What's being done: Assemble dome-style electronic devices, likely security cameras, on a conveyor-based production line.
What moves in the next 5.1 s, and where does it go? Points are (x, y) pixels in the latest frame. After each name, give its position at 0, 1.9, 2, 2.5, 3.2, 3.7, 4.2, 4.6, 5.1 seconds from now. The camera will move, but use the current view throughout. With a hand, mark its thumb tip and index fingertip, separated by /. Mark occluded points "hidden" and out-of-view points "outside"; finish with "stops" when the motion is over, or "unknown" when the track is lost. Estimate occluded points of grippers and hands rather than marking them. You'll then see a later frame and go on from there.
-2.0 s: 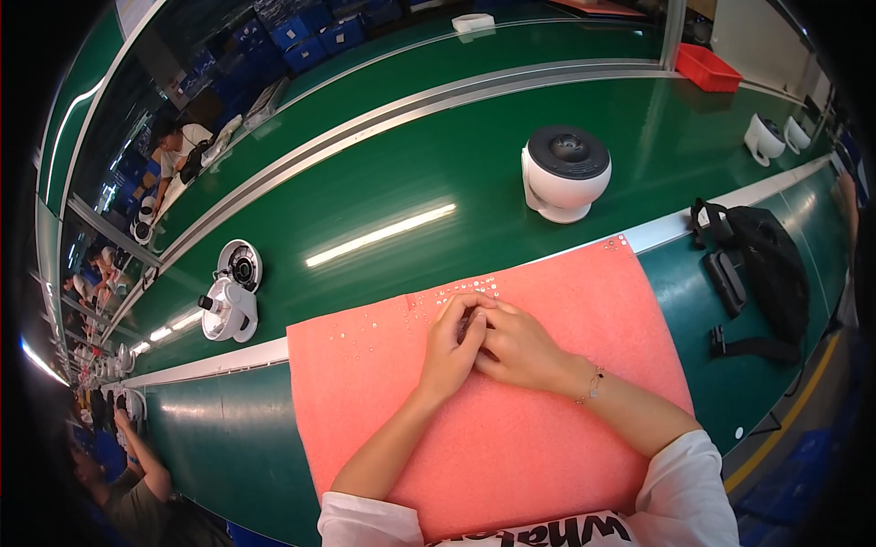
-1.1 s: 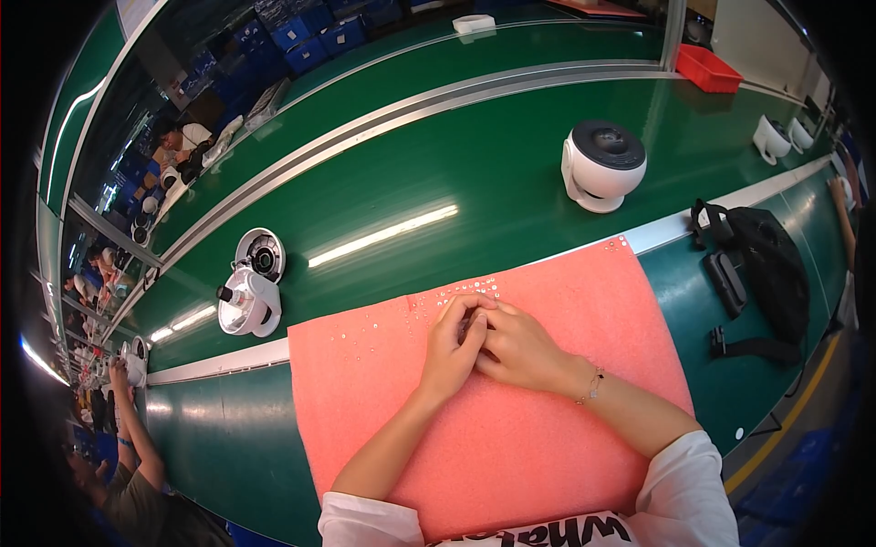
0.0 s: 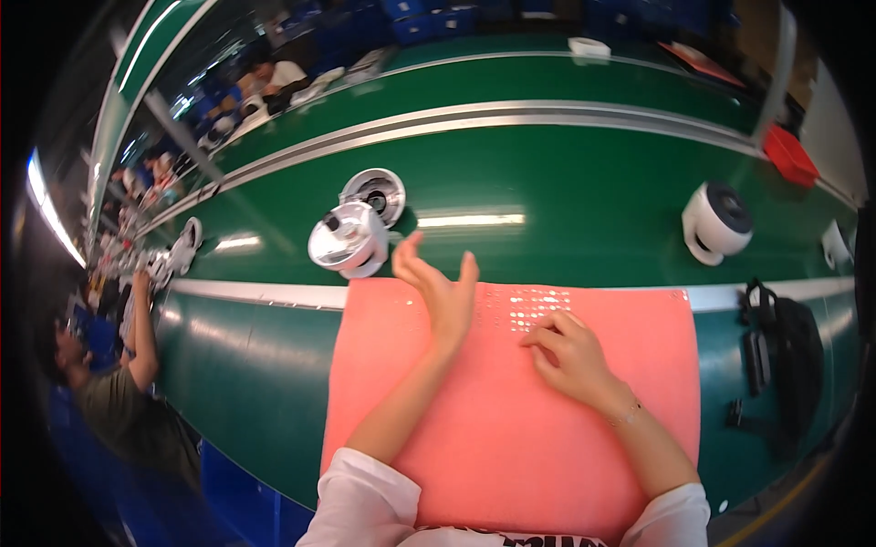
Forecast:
white dome camera with black face: (356, 230) (452, 440) (464, 438) (461, 437) (449, 435) (440, 430) (384, 441) (408, 439) (421, 423)
left hand: (468, 258)/(416, 240) (483, 336)/(484, 359) (425, 338)/(421, 353) (422, 464)/(385, 450) (410, 455)/(368, 450) (401, 454)/(362, 444) (387, 500)/(361, 460) (392, 472)/(380, 452) (398, 436)/(350, 438)
right hand: (542, 351)/(534, 344) (490, 458)/(498, 407) (492, 451)/(521, 410) (488, 420)/(532, 412) (476, 401)/(524, 412) (479, 385)/(522, 406) (490, 487)/(535, 436) (474, 436)/(527, 427) (477, 374)/(523, 400)

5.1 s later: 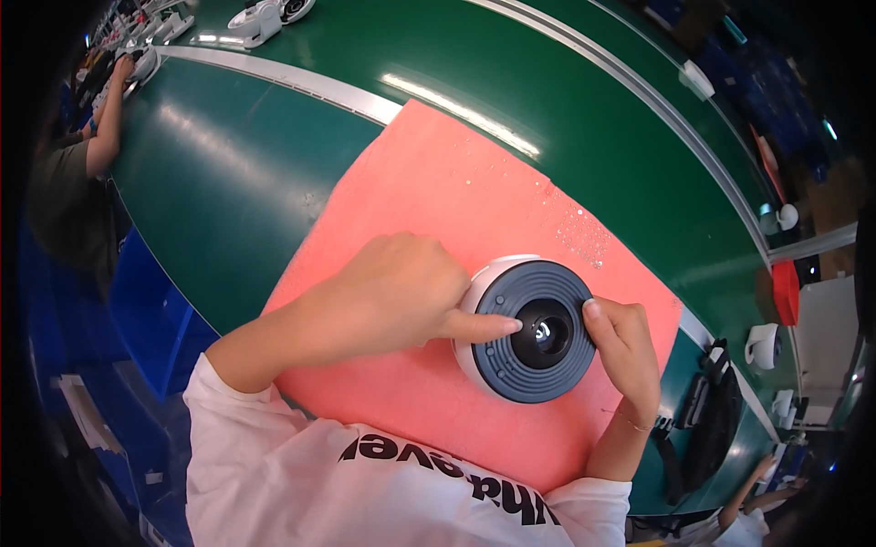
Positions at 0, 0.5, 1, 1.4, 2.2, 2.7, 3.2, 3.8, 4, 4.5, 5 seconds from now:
white dome camera with black face: (527, 330) (476, 338) (408, 298) (384, 257) (479, 282) (753, 261) (750, 244) (632, 151) (650, 161) (680, 160) (680, 160)
white dome camera with black face: (267, 16) (267, 16) (267, 16) (267, 16) (267, 16) (267, 16) (267, 16) (267, 16) (267, 16) (267, 16) (375, 13)
left hand: (494, 334)/(419, 316) (497, 331)/(416, 321) (487, 323)/(407, 304) (485, 319)/(399, 297) (496, 312)/(496, 265) (571, 318)/(594, 195) (555, 186)/(577, 166) (590, 117)/(570, 131) (594, 143)/(571, 147) (583, 228)/(593, 217) (332, 41)/(328, 52)
right hand: (582, 302)/(595, 339) (582, 305)/(594, 329) (535, 365)/(519, 323) (520, 359)/(508, 308) (555, 291)/(552, 257) (618, 305)/(639, 231) (620, 268)/(695, 218) (540, 264)/(553, 234) (542, 268)/(549, 245) (544, 269)/(552, 247) (541, 268)/(545, 239)

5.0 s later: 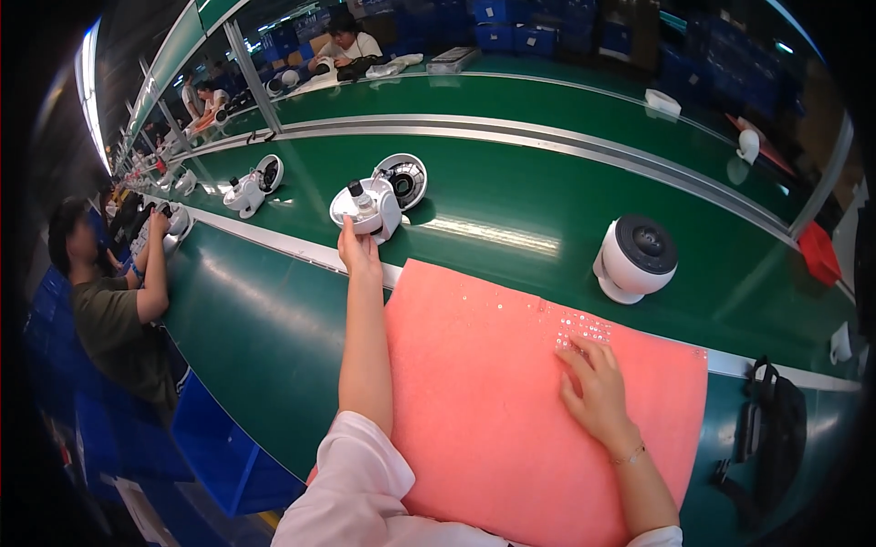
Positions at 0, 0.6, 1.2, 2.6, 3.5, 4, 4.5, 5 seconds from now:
white dome camera with black face: (375, 200) (517, 248) (504, 358) (381, 409) (328, 387) (317, 385) (324, 385) (270, 305)
left hand: (348, 216)/(347, 222) (447, 200)/(454, 208) (494, 295)/(512, 287) (381, 446)/(336, 416) (346, 421)/(316, 402) (339, 413)/(310, 400) (340, 407)/(358, 403) (324, 371)/(347, 286)
right hand: (568, 378)/(565, 354) (572, 378)/(561, 329) (615, 395)/(627, 332) (435, 386)/(463, 383) (364, 430)/(364, 384) (357, 435)/(335, 387) (368, 368)/(386, 352) (334, 352)/(376, 280)

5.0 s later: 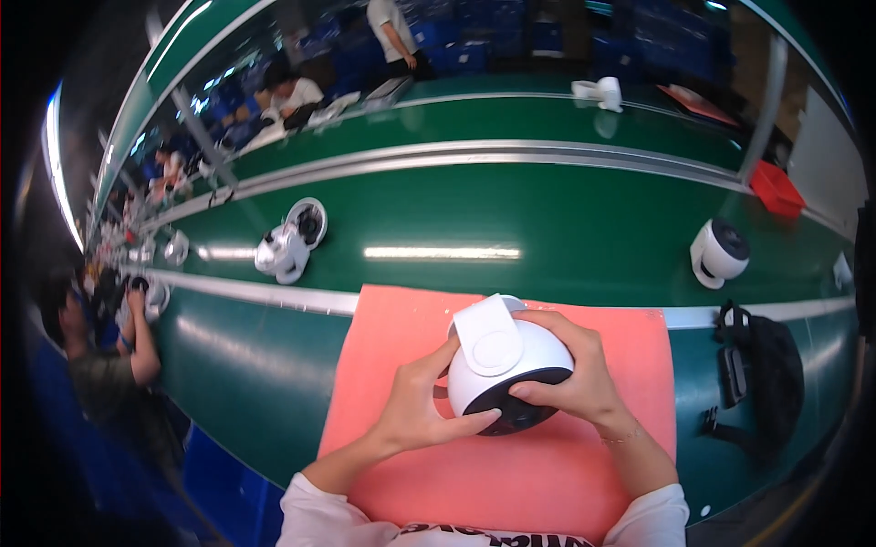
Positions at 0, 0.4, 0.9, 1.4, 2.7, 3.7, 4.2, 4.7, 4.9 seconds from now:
white dome camera with black face: (508, 366) (643, 271) (588, 244) (583, 254) stops
white dome camera with black face: (290, 242) (290, 242) (290, 242) (290, 242) (438, 327) (381, 420) (386, 420) (390, 412) (393, 407)
left hand: (496, 412)/(480, 331) (447, 273)/(473, 254) (500, 227)/(511, 241) (468, 240)/(462, 252) (357, 275)/(390, 282) (428, 465)/(409, 456) (429, 458)/(389, 452) (421, 450)/(379, 446) (418, 445)/(379, 440)
right hand: (512, 391)/(523, 318) (528, 360)/(592, 265) (523, 343)/(561, 286) (516, 366)/(509, 347) (524, 382)/(523, 361) (464, 419)/(467, 388) (466, 400)/(507, 394) (464, 461)/(411, 442) (443, 478)/(402, 423)

